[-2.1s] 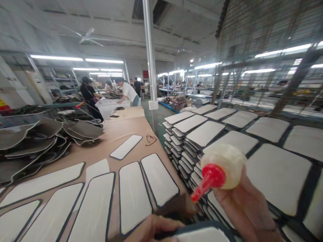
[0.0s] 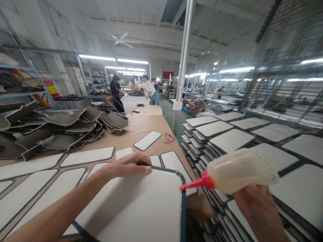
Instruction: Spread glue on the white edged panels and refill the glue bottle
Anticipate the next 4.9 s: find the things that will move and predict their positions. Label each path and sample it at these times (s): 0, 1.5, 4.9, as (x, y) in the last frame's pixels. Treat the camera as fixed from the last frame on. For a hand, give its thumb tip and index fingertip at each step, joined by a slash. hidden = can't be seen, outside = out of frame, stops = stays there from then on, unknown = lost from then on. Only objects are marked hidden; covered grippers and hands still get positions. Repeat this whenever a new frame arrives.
white panel with dark edging: (136, 205) (130, 198) (99, 192)
left hand: (154, 169)/(145, 175) (145, 162)/(141, 168) (104, 161)/(107, 164)

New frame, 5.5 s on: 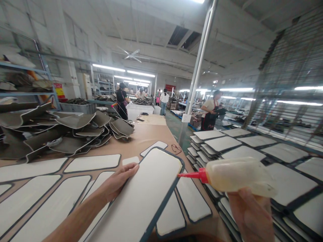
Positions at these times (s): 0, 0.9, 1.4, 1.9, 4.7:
translucent glue bottle with red nozzle: (235, 176) (234, 178) (254, 190) (288, 209) (206, 183)
white panel with dark edging: (141, 198) (156, 192) (170, 192) (190, 193) (172, 162)
left hand: (141, 167)/(139, 172) (158, 156)/(154, 160) (172, 153)/(169, 157) (190, 153)/(187, 156) (156, 163)/(158, 161)
right hand: (239, 180)/(248, 163) (240, 183)/(242, 166) (262, 196)/(261, 176) (302, 218)/(292, 188) (220, 183)/(206, 173)

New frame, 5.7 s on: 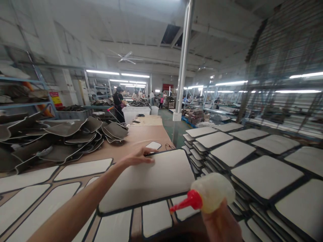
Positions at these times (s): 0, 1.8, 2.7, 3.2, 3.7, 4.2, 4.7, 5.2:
translucent glue bottle with red nozzle: (209, 193) (231, 181) (220, 184) (208, 185) (200, 185) (203, 167) (195, 161) (197, 166)
white panel with dark edging: (150, 180) (125, 194) (141, 193) (138, 194) (137, 194) (137, 196) (138, 195) (140, 193)
left hand: (153, 162)/(157, 154) (130, 168)/(139, 160) (139, 171)/(142, 163) (137, 168)/(138, 162) (137, 164)/(137, 160) (137, 163)/(136, 159) (138, 163)/(138, 159) (140, 161)/(139, 157)
right hand: (223, 192)/(214, 184) (233, 186)/(236, 169) (218, 188)/(230, 177) (207, 189)/(214, 184) (200, 189)/(208, 176) (204, 170)/(210, 159) (198, 166)/(203, 157) (199, 171)/(202, 163)

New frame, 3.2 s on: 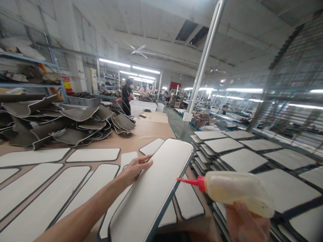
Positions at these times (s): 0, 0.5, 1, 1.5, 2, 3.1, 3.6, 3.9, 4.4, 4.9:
translucent glue bottle with red nozzle: (235, 190) (225, 189) (231, 171) (222, 164) (223, 170) (222, 184) (222, 194) (216, 199) (212, 160) (199, 198)
white panel with dark edging: (154, 187) (152, 186) (153, 189) (154, 188) (156, 186) (156, 180) (155, 174) (154, 172) (159, 181) (159, 184)
left hand: (155, 162)/(153, 156) (155, 158)/(152, 154) (155, 157)/(151, 153) (156, 157)/(153, 153) (158, 155)/(154, 151) (157, 152)/(153, 148) (155, 150)/(151, 147) (152, 149)/(149, 145) (160, 153)/(159, 151) (159, 162)/(160, 154)
right hand: (234, 194)/(242, 190) (226, 193)/(234, 181) (234, 175)/(238, 164) (227, 170)/(231, 162) (226, 174)/(229, 167) (224, 190)/(225, 173) (223, 202)/(226, 181) (218, 207)/(217, 191) (214, 163)/(221, 153) (205, 203)/(210, 183)

